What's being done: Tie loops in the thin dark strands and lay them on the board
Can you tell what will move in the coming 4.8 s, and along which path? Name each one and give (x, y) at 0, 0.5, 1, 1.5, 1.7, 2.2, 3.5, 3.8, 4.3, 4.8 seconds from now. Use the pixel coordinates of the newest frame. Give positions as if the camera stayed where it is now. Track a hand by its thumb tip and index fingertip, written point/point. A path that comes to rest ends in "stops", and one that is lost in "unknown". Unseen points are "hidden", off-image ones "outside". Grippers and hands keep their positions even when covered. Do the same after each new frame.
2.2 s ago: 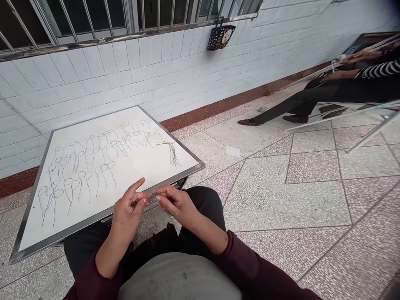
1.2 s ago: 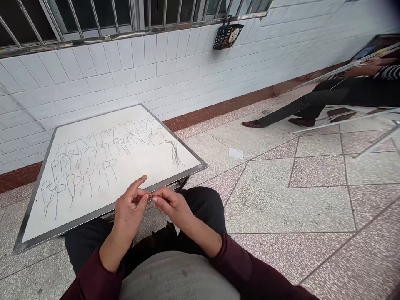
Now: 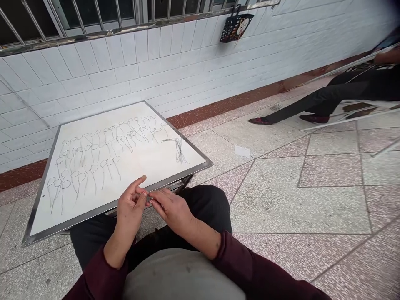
thin dark strand: (148, 197) (147, 196) (147, 197) (147, 197) (145, 198) (143, 197) (141, 200) (140, 202) (146, 198) (136, 198)
left hand: (148, 190)/(145, 177) (147, 193)/(143, 178) (147, 193)/(143, 180) (148, 194)/(145, 182) (145, 193)/(142, 181) (145, 192)/(140, 180) (137, 191)/(134, 183) (129, 192)/(127, 183) (111, 187)/(108, 178) (134, 185)/(129, 173)
right hand: (152, 200)/(148, 197) (154, 200)/(148, 197) (153, 200)/(148, 198) (153, 199)/(149, 198) (148, 205)/(148, 196) (150, 203)/(146, 198) (151, 203)/(147, 202) (157, 206)/(154, 207) (176, 196)/(172, 201) (141, 199)/(141, 199)

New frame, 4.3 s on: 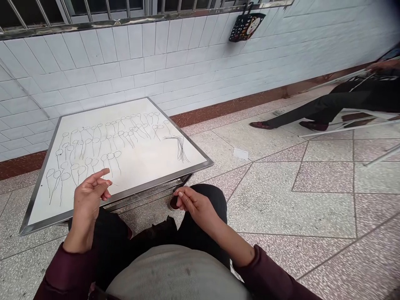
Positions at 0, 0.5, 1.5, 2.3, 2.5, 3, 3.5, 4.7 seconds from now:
thin dark strand: (147, 193) (137, 193) (172, 154) (181, 139) (180, 138) (179, 139) (180, 140) hidden
left hand: (113, 180)/(110, 171) (136, 179)/(131, 168) (166, 197)/(169, 197) (170, 205)/(171, 208) (169, 205)/(170, 208) (166, 200)/(167, 204) (164, 199)/(166, 203) (154, 209)/(157, 209)
right hand: (178, 192)/(173, 197) (142, 194)/(142, 193) (171, 169)/(172, 171) (182, 149)/(185, 151) (182, 144)/(184, 146) (181, 144)/(182, 147) (180, 143)/(181, 144) (131, 170)/(130, 170)

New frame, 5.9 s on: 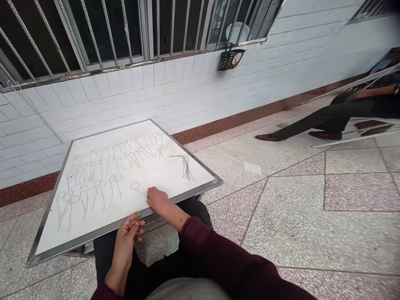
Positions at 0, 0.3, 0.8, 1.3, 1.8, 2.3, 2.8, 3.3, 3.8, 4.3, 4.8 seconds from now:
thin dark looped strand: (139, 191) (137, 194) (134, 199) (135, 223) (140, 221) (144, 217) (148, 212) (148, 211) (150, 213) (155, 215) (155, 221)
left hand: (140, 220)/(139, 214) (138, 220)/(136, 213) (130, 217)/(126, 210) (127, 216)/(124, 207) (139, 216)/(132, 201) (146, 216)/(139, 200) (147, 214)/(142, 200) (147, 215)/(143, 201) (147, 215)/(143, 200) (149, 219)/(145, 201) (153, 228)/(149, 206)
right hand: (150, 197)/(148, 194) (149, 199)/(148, 197) (140, 204)/(140, 203) (141, 225)/(143, 228) (140, 222)/(143, 221) (145, 216)/(147, 217) (149, 210)/(150, 210) (149, 210)/(149, 205) (152, 207)/(148, 201) (155, 206)/(149, 204) (159, 212)/(153, 212)

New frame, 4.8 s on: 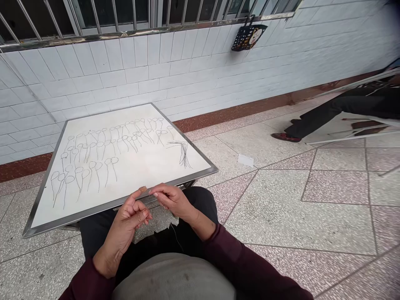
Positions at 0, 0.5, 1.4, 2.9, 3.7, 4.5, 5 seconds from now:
thin dark looped strand: (151, 202) (146, 206) (150, 203) (149, 202) (149, 205) (161, 190) (153, 195)
left hand: (148, 208)/(145, 188) (141, 216)/(140, 195) (146, 204)/(143, 186) (148, 200)/(144, 182) (143, 209)/(151, 191) (147, 196)/(144, 178) (148, 197)/(150, 179)
right hand: (154, 193)/(148, 194) (152, 198)/(146, 201) (156, 196)/(150, 198) (154, 198)/(148, 199) (154, 200)/(148, 205) (162, 187)/(158, 189) (156, 193)/(152, 194)

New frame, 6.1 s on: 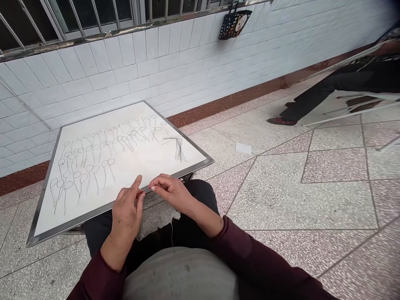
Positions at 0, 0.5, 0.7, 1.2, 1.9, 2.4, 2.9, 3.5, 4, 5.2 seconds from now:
right hand: (152, 188)/(150, 189) (149, 192)/(145, 191) (148, 193)/(146, 193) (148, 193)/(148, 193) (148, 193)/(145, 195) (149, 193)/(146, 195) (147, 195)/(145, 195) (148, 191)/(143, 191) (149, 191)/(148, 194) (148, 194)/(146, 196)

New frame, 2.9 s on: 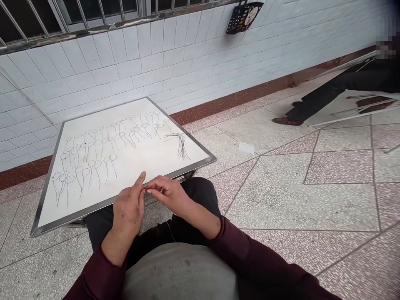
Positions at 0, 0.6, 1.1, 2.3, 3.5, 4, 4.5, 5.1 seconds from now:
left hand: (142, 191)/(144, 174) (141, 189)/(143, 173) (143, 189)/(143, 173) (142, 188)/(145, 174) (137, 187)/(136, 172) (138, 187)/(135, 172) (137, 186)/(134, 172) (131, 185)/(132, 174)
right hand: (149, 190)/(147, 190) (150, 187)/(145, 186) (151, 187)/(150, 189) (150, 190)/(148, 192) (148, 191)/(144, 196) (145, 193)/(143, 196) (145, 191)/(143, 192) (145, 195)/(144, 198)

